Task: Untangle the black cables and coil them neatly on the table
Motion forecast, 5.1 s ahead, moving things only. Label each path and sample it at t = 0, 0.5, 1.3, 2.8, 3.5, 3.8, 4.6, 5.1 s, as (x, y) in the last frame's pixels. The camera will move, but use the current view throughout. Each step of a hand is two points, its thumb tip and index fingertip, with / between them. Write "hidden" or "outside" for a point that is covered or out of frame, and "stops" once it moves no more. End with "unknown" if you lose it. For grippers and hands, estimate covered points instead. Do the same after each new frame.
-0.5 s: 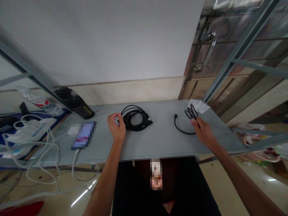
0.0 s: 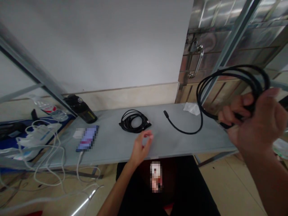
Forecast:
short black cable: (227, 96) (170, 141) (163, 131) hidden hidden hidden hidden hidden
left hand: (151, 136)/(151, 131) (171, 182)/(172, 166) (85, 148)/(89, 151) (131, 114)/(131, 113) (129, 116)/(128, 116) (130, 115)/(129, 116) (130, 118)/(128, 114) (133, 115)/(132, 113)
right hand: (272, 85)/(242, 106) (180, 136)/(176, 143) (243, 120)/(229, 123) (137, 123)/(139, 122) (137, 135)/(139, 126) (137, 137)/(139, 126) (136, 136)/(138, 127) (138, 132)/(140, 127)

